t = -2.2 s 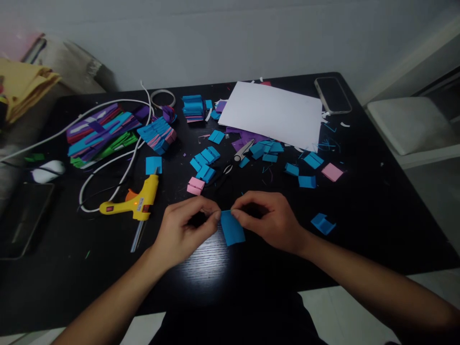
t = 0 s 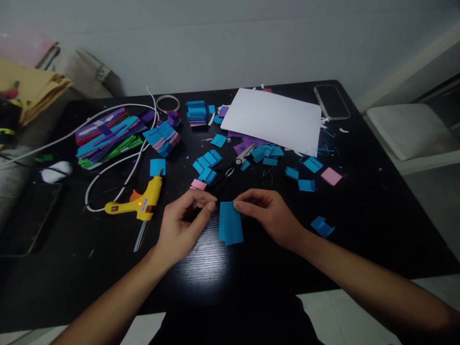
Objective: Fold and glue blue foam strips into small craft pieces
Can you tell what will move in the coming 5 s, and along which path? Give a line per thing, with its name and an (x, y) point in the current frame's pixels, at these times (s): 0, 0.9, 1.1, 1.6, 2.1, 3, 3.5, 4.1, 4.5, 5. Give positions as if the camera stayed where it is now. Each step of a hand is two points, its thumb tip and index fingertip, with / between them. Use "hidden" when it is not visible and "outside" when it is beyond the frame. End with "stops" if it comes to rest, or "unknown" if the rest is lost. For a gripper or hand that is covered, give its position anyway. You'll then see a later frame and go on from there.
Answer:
blue creased craft strip: (231, 222) (231, 213) (231, 212) (229, 209) (228, 211) (226, 210) (227, 211) (230, 221) (233, 231) (224, 230)
left hand: (213, 204)/(215, 201) (222, 216)/(222, 199) (223, 212)/(221, 198) (224, 215)/(224, 205) (224, 206)/(221, 213) (222, 209)/(217, 195) (221, 208)/(221, 194) (225, 212)/(223, 206) (227, 217)/(227, 222) (218, 212)/(218, 218)
right hand: (232, 206)/(231, 205) (237, 206)/(229, 195) (233, 213)/(229, 202) (231, 219)/(228, 201) (231, 208)/(230, 206) (233, 206)/(228, 194) (232, 210)/(230, 194) (230, 210)/(230, 206) (230, 219)/(230, 218) (236, 208)/(236, 209)

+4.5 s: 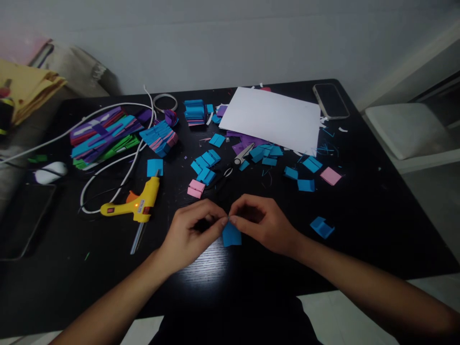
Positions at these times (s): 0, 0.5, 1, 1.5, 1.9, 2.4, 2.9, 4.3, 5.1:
blue creased craft strip: (231, 233) (222, 232) (232, 239) (229, 217) (227, 224) (226, 219) (224, 208) (231, 235) (233, 234)
left hand: (225, 219)/(226, 223) (216, 213)/(217, 220) (219, 222)/(219, 228) (215, 218)/(220, 203) (219, 218)/(224, 209) (217, 211)/(214, 212) (223, 213)/(218, 208) (219, 216)/(219, 213) (222, 222)/(227, 215)
right hand: (229, 221)/(229, 219) (235, 210)/(235, 210) (230, 222)/(231, 223) (232, 203)/(235, 203) (229, 206)/(229, 207) (230, 213)/(229, 208) (231, 213)/(228, 209) (231, 228)/(227, 220) (230, 218)/(233, 211)

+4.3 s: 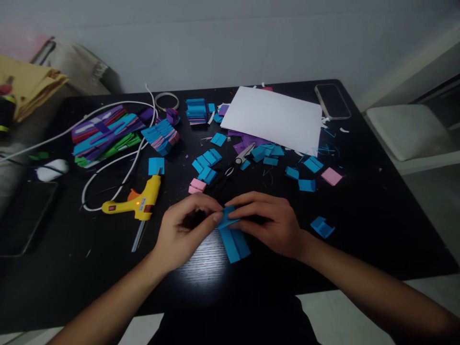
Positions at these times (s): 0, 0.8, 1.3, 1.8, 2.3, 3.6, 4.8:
blue creased craft strip: (232, 234) (234, 232) (230, 229) (228, 233) (227, 229) (228, 226) (230, 225)
left hand: (220, 215)/(221, 211) (223, 220)/(229, 214) (221, 219)/(227, 213) (223, 222)/(229, 221) (222, 218)/(223, 217) (223, 217)/(223, 213) (222, 219)/(226, 216)
right hand: (232, 226)/(228, 219) (232, 217)/(235, 209) (236, 209)/(230, 205) (235, 214)/(232, 207) (236, 217)/(227, 207) (229, 217)/(228, 211) (230, 218)/(229, 204)

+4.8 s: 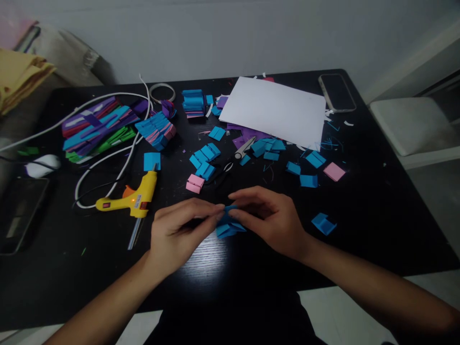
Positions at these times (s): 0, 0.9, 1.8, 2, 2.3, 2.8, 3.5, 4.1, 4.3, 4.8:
blue creased craft strip: (229, 222) (231, 226) (229, 229) (230, 230) (228, 234) (235, 228) (229, 238) (229, 239) (229, 233) (228, 233)
left hand: (220, 217)/(225, 213) (222, 217)/(227, 212) (222, 215)/(224, 208) (223, 216)/(226, 212) (224, 223)/(225, 225) (211, 214)/(211, 218) (218, 232)/(217, 235) (224, 223)/(220, 230) (221, 218)/(218, 224) (219, 215)/(219, 221)
right hand: (229, 215)/(228, 201) (229, 219)/(228, 203) (227, 227)/(227, 216) (225, 226)/(227, 222) (228, 226)/(227, 225) (231, 224)/(231, 221) (228, 234)/(229, 231) (226, 236)/(229, 232) (225, 231)/(230, 225) (225, 221)/(227, 217)

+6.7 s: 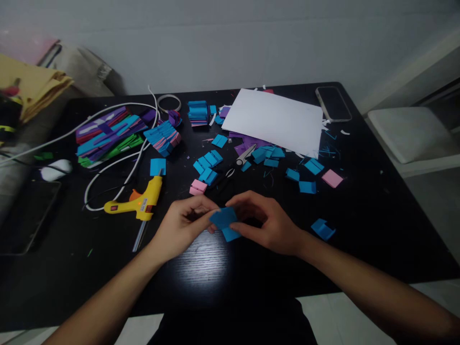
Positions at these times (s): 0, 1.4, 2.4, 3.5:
blue creased craft strip: (226, 222) (233, 240) (226, 236) (228, 217)
left hand: (220, 212)/(220, 217) (217, 214)/(223, 215) (223, 215)/(225, 213) (224, 215)/(226, 207)
right hand: (232, 229)/(226, 207) (236, 213)/(232, 210) (231, 213)/(229, 213) (231, 216)/(230, 207)

